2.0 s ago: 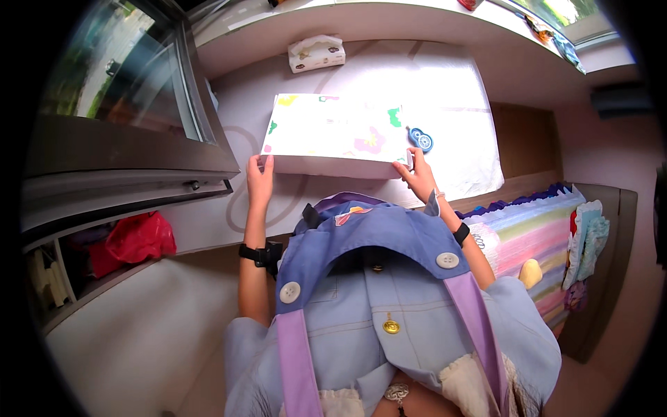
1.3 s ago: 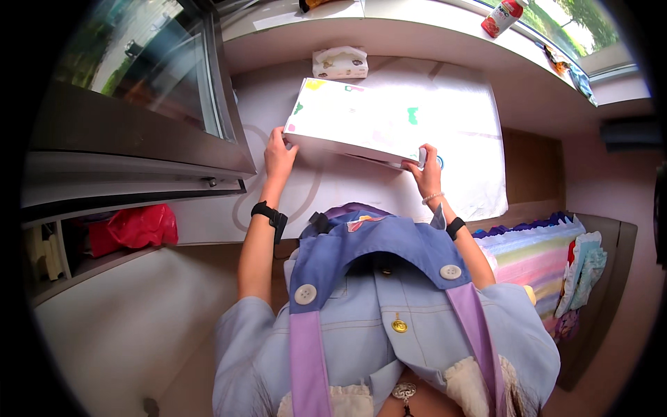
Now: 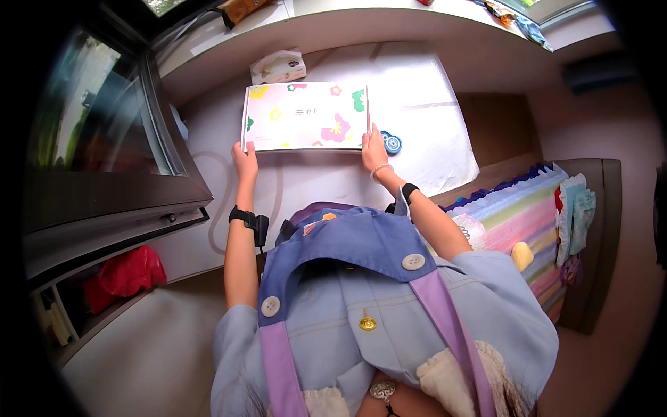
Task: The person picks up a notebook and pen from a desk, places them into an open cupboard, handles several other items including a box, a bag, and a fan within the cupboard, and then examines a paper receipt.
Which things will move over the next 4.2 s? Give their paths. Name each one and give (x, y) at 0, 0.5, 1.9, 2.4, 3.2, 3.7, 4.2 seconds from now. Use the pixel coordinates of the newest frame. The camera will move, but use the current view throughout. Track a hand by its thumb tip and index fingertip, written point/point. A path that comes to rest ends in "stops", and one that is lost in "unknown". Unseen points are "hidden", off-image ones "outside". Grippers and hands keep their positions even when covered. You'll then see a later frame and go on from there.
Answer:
pink floral cardboard box: (306, 116) (294, 153) (268, 252) (261, 249) (274, 362) (299, 370) (255, 356)
blue correction tape dispenser: (391, 143) (395, 138) (348, 3) (348, 3) (348, 3) hidden hidden
magenta drawstring bag: hidden hidden hidden (105, 204) (105, 204) (97, 184) (116, 163)
left hand: (252, 139)/(242, 138) (235, 188)/(246, 186) (275, 312)/(271, 300) (270, 307)/(267, 295) (312, 380)/(304, 373) (303, 381)/(304, 389) (250, 375)/(253, 380)
right hand: (364, 132)/(374, 122) (367, 141)/(367, 133) (291, 84)/(285, 74) (308, 99)/(299, 92) (179, 289)/(167, 249) (98, 212)/(99, 199) (112, 211)/(109, 200)

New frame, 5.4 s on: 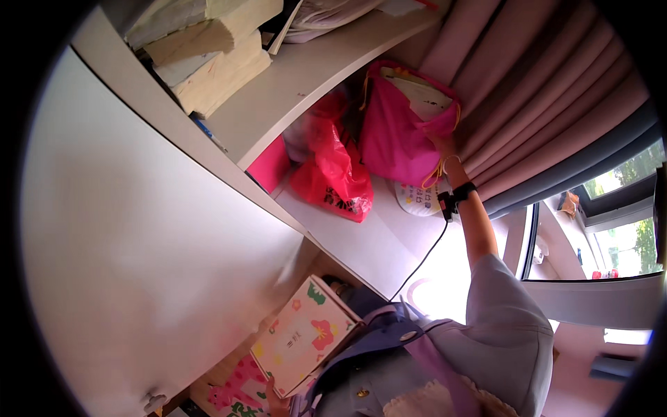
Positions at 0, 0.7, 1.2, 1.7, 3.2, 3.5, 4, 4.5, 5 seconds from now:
pink floral cardboard box: (305, 336) (419, 253) (386, 253) (423, 230) (434, 234) stops
magenta drawstring bag: (406, 125) (401, 124) (401, 118) (441, 112) (388, 87) hidden hidden hidden hidden
red plastic bag: (333, 169) (333, 169) (333, 169) (333, 169) (333, 169) (333, 169) (354, 136) (346, 158) (373, 129)
left hand: (266, 375)/(275, 367) (350, 271)/(352, 262) (305, 280)/(307, 264) (348, 228)/(347, 232) (356, 117)/(359, 118) (312, 117)/(310, 117) (352, 102)/(352, 92) (332, 194)/(319, 177) (327, 144)/(325, 135)
right hand: (425, 128)/(437, 124) (425, 123)/(431, 113) (436, 128)/(433, 119) (468, 156)/(460, 141) (389, 107)/(388, 89) (323, 109)/(321, 100) (367, 143)/(374, 132) (335, 106)/(334, 111) (410, 85)/(401, 83)

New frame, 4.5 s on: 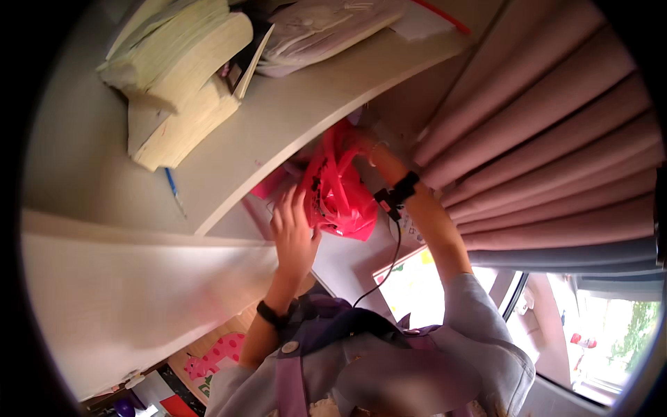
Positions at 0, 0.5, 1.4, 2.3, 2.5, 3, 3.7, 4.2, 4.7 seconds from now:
pink floral cardboard box: (413, 287) (413, 287) (413, 287) (413, 287) (413, 287) (413, 287) (413, 287) (430, 313) (386, 247)
red plastic bag: (339, 188) (363, 179) (332, 206) (332, 216) (321, 230) (357, 189) (363, 146) stops
left hand: (316, 227)/(304, 208) (319, 173)/(320, 161) (319, 264)/(326, 253) (326, 262)/(328, 247) (305, 239)/(311, 244) (327, 208)/(330, 199) (327, 232)/(329, 230) (410, 286)/(396, 290) (332, 234)/(348, 243)
right hand: (340, 123)/(340, 126) (416, 129)/(407, 124) (347, 207)/(346, 186) (330, 251)/(317, 232) (326, 247)/(324, 227) (359, 197)/(361, 191) (383, 200)/(380, 192) (436, 335)/(450, 341) (434, 287)/(441, 275)

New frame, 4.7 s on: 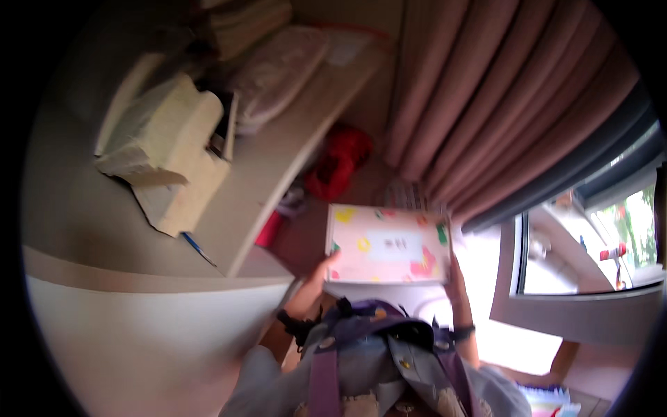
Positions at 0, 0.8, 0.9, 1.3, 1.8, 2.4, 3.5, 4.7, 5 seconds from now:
pink floral cardboard box: (389, 245) (394, 237) (405, 243) (178, 26) (100, 94) stops
round printed hand fan: (406, 198) (406, 198) (406, 198) (406, 198) (406, 198) (406, 198) (371, 250) hidden hidden
left hand: (339, 253)/(356, 256) (347, 304)/(343, 276) (354, 312)/(353, 286) (363, 306)/(368, 279) (337, 352)/(352, 328) (367, 241)/(364, 235) (336, 272)/(348, 262) (387, 226)/(387, 222) (452, 292)/(454, 290)
right hand: (447, 267)/(449, 254) (424, 258)/(410, 244) (419, 277)/(406, 259) outside (232, 64)/(230, 56) (441, 243)/(450, 231) (439, 269)/(437, 262) (345, 326)/(354, 313) (423, 361)/(433, 350)

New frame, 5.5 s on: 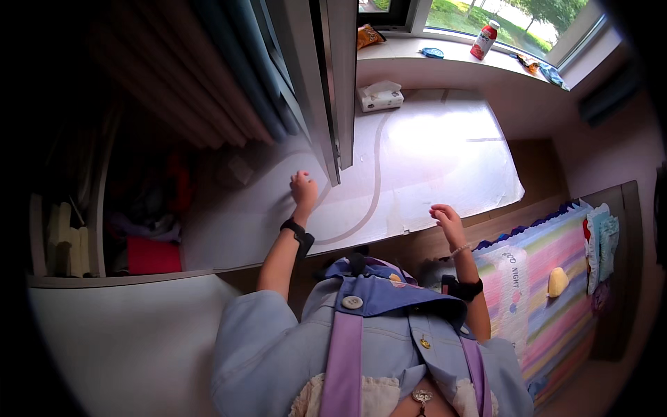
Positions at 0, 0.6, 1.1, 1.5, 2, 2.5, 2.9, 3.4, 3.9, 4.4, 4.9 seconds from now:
white paper receipt: (240, 170) (302, 180) (379, 194) (455, 180) (532, 177) (579, 156) (585, 150) (580, 143) (581, 153) (582, 154) (573, 154)
left hand: (310, 176)/(306, 170) (270, 166)/(264, 157) (363, 204)/(369, 191) (409, 181)/(429, 155) (470, 158)/(473, 153) (529, 130)/(530, 119) (547, 131)/(548, 126) (545, 127)/(544, 120) (542, 133)/(541, 127) (547, 130)/(547, 127) (538, 126)/(537, 122)
right hand: (436, 209)/(432, 205) (484, 240)/(479, 240) (401, 195)/(399, 199) (453, 191)/(446, 200) (520, 204)/(506, 203) (530, 216)/(515, 224) (518, 211)/(506, 230) (516, 204)/(504, 202) (525, 207)/(514, 203) (527, 210)/(516, 199) (529, 209)/(518, 190)

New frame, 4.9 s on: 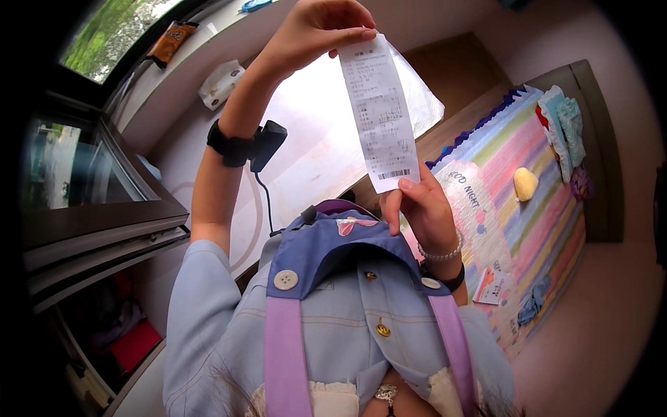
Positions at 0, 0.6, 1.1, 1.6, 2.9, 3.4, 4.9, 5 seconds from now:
white paper receipt: (379, 113) (382, 104) (415, 107) (420, 113) (427, 178) (436, 198) hidden hidden
left hand: (375, 35)/(373, 28) (369, 38)/(368, 31) (410, 83)/(414, 73) (412, 122)/(411, 120) (355, 161)/(368, 162) (418, 222)/(429, 220) (425, 247)/(426, 247) (428, 252)/(430, 254)
right hand: (406, 178)/(384, 147) (411, 159)/(386, 154) (426, 127)/(407, 125) (442, 108)/(414, 126) (437, 159)/(432, 164) (452, 190)/(440, 192) (446, 286)/(447, 283) (447, 299)/(446, 296)

